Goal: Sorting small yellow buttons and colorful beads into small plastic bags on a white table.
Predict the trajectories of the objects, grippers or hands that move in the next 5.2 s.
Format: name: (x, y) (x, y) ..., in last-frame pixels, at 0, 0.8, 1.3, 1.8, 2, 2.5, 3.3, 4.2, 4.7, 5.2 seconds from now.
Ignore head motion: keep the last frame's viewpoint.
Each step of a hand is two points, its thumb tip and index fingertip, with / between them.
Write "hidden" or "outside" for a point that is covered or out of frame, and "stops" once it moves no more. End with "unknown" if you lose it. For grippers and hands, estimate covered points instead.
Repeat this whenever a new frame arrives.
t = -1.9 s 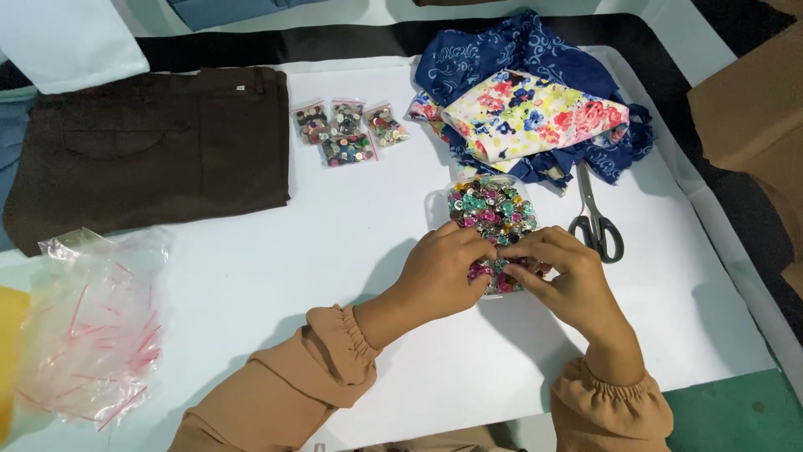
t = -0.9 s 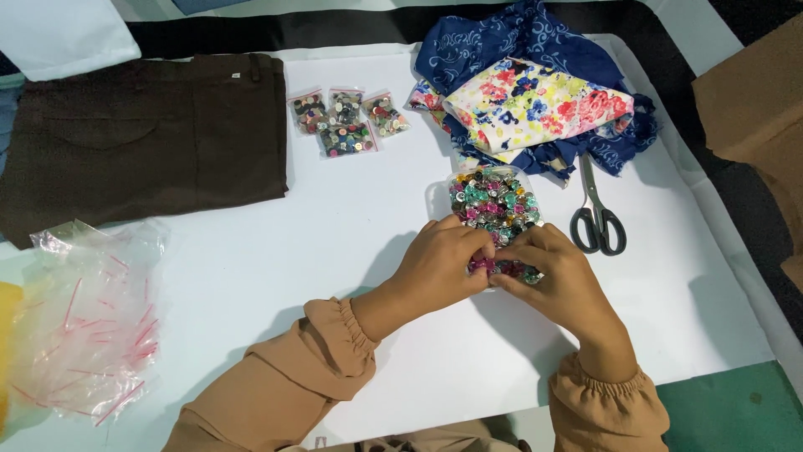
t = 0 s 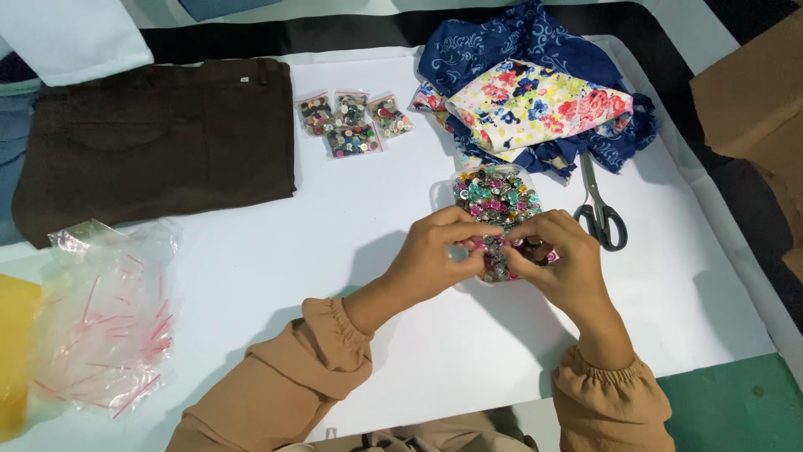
pink button: (478, 245) (327, 227) stops
pink button: hidden (352, 231) (333, 225) stops
left hand: (477, 250)/(496, 232) (330, 233)/(330, 219) (327, 235)/(322, 216) (324, 227)/(319, 201) (367, 230)/(372, 213) (477, 202)/(475, 196) (486, 204)/(479, 199) (320, 247)/(316, 244) (324, 246)/(321, 236) (325, 244)/(316, 219)
right hand: (498, 249)/(507, 237) (348, 242)/(351, 228) (342, 231)/(337, 220) (350, 231)/(340, 215) (404, 209)/(398, 196) (504, 197)/(498, 182) (500, 205)/(492, 185) (347, 235)/(339, 218) (343, 244)/(335, 215) (339, 244)/(330, 202)

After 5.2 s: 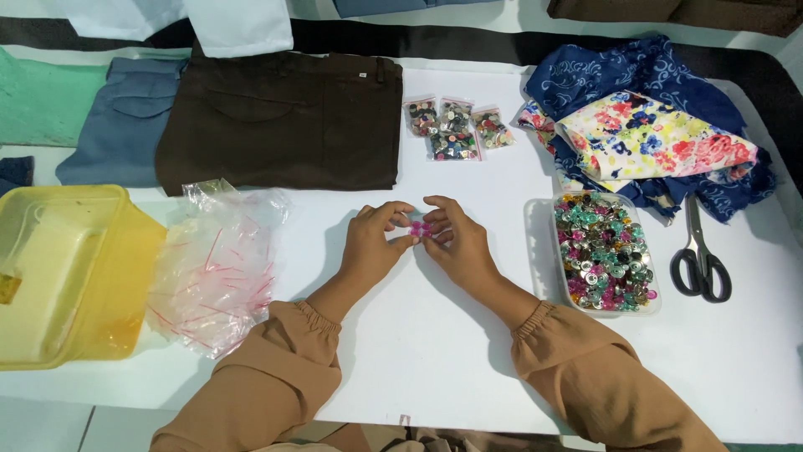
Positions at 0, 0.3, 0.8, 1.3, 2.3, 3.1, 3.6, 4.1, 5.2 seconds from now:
pink button: hidden hidden hidden (574, 234) (573, 239) (415, 243) stops
pink button: hidden hidden hidden hidden hidden (466, 249) (423, 242) stops
left hand: (413, 241)/(411, 215) (413, 242)/(412, 213) (479, 236)/(491, 222) (569, 241)/(575, 230) (572, 244)/(577, 236) (412, 252)/(416, 239) (411, 250)/(414, 238) (408, 249)/(410, 239) (568, 272)/(569, 256)
right hand: (428, 243)/(428, 202) (428, 244)/(428, 202) (537, 203)/(541, 172) (619, 241)/(611, 224) (605, 245)/(607, 228) (466, 257)/(467, 242) (430, 249)/(437, 242) (437, 247)/(438, 242) (606, 280)/(604, 259)

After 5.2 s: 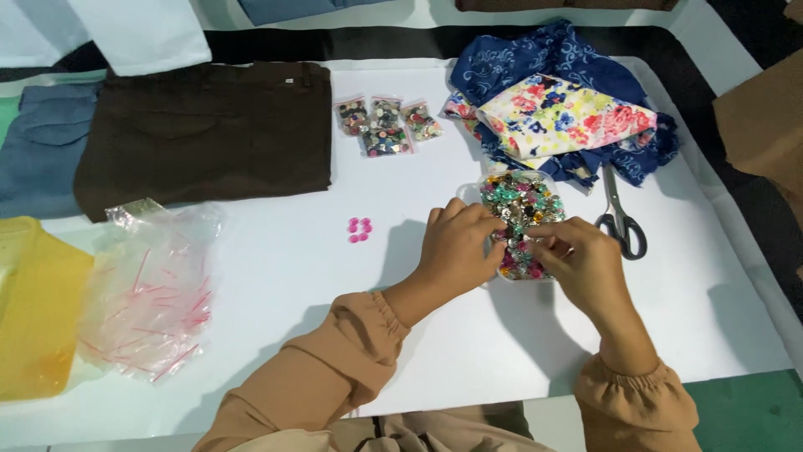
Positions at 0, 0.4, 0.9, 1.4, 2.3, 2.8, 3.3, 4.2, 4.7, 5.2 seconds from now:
pink button: hidden hidden hidden (510, 236) (350, 250) (358, 249) stops
left hand: (498, 247)/(499, 231) (500, 243)/(497, 234) (502, 244)/(500, 236) (508, 240)/(510, 231) (360, 259)/(348, 249) (359, 255)/(352, 249) (355, 254)/(352, 248) (136, 304)/(129, 295) (123, 303)/(101, 289) (96, 308)/(92, 295)
right hand: (534, 249)/(529, 230) (523, 251)/(523, 237) (529, 252)/(524, 238) (531, 244)/(535, 231) (376, 240)/(373, 229) (373, 250)/(368, 238) (377, 250)/(367, 235) (233, 301)/(207, 303) (149, 317)/(131, 280) (146, 321)/(136, 282)

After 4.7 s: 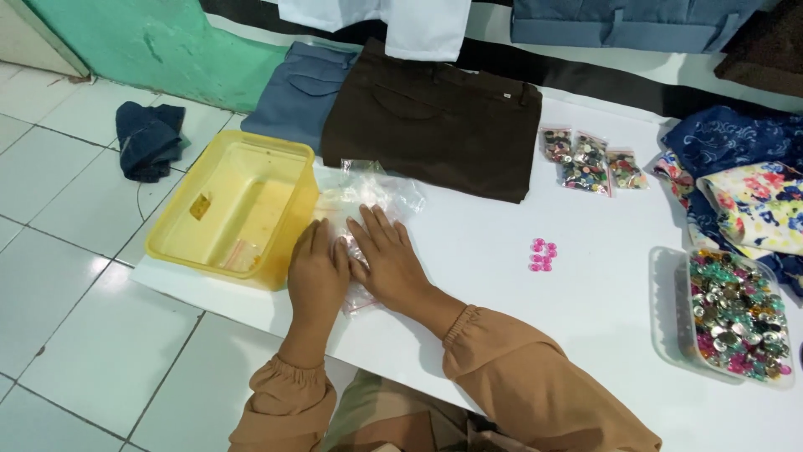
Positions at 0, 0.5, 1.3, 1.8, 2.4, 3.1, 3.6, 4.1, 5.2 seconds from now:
small clear zip bag: hidden hidden (485, 230) (544, 233) (531, 238) (542, 251) (530, 238) (521, 232) (535, 241)
left hand: (339, 240)/(326, 222) (329, 237)/(331, 226) (489, 230)/(492, 219) (536, 230)/(543, 228) (520, 236)/(516, 249) (536, 261)/(553, 230) (540, 251)/(539, 210) (540, 244)/(528, 198) (554, 256)/(538, 206)
right hand: (354, 259)/(350, 224) (350, 261)/(351, 227) (491, 238)/(490, 227) (549, 236)/(552, 221) (536, 244)/(535, 238) (545, 253)/(541, 242) (555, 238)/(554, 226) (548, 267)/(541, 261) (562, 233)/(565, 214)

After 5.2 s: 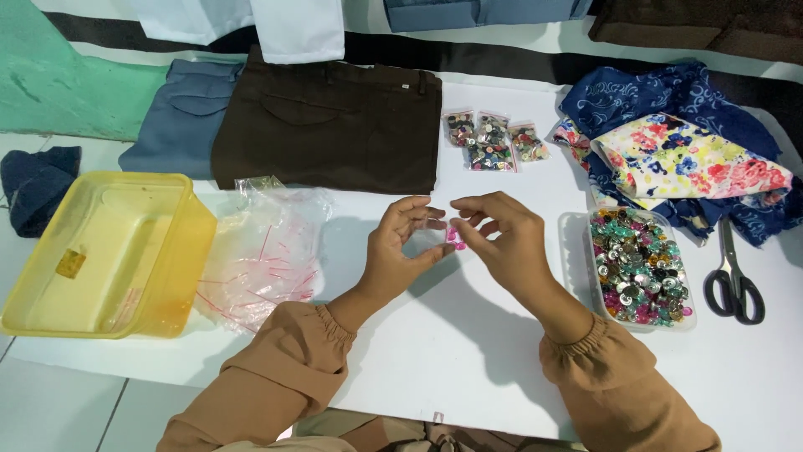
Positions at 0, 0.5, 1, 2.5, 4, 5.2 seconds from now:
left hand: (453, 247)/(428, 200) (450, 246)/(426, 203) (447, 244)/(423, 199) (447, 247)/(442, 216) (442, 241)/(437, 213) (443, 247)/(436, 212)
right hand: (455, 223)/(454, 204) (460, 249)/(453, 239) (456, 254)/(451, 243) (468, 235)/(467, 224) (460, 235)/(452, 226) (439, 230)/(432, 223)

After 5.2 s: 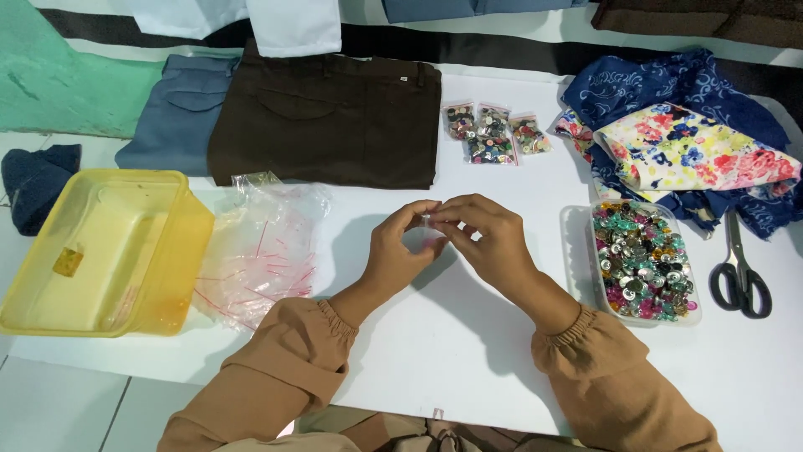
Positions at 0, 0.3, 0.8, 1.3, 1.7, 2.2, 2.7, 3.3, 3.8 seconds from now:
small clear zip bag: (428, 234) (429, 233) (444, 244) (424, 219) (379, 254) (137, 299) (146, 308) (169, 313) (153, 317)
left hand: (443, 241)/(435, 205) (441, 240)/(435, 201) (444, 250)/(443, 236) (428, 216)/(424, 216) (383, 251)/(375, 243) (106, 296)/(96, 285) (32, 303)/(23, 285) (120, 321)/(119, 326) (104, 304)/(96, 306)
right hand: (439, 224)/(431, 217) (435, 230)/(439, 219) (454, 222)/(448, 205) (437, 235)/(437, 230) (379, 270)/(382, 264) (166, 285)/(171, 281) (135, 294)/(137, 298) (170, 314)/(160, 307) (120, 298)/(132, 284)

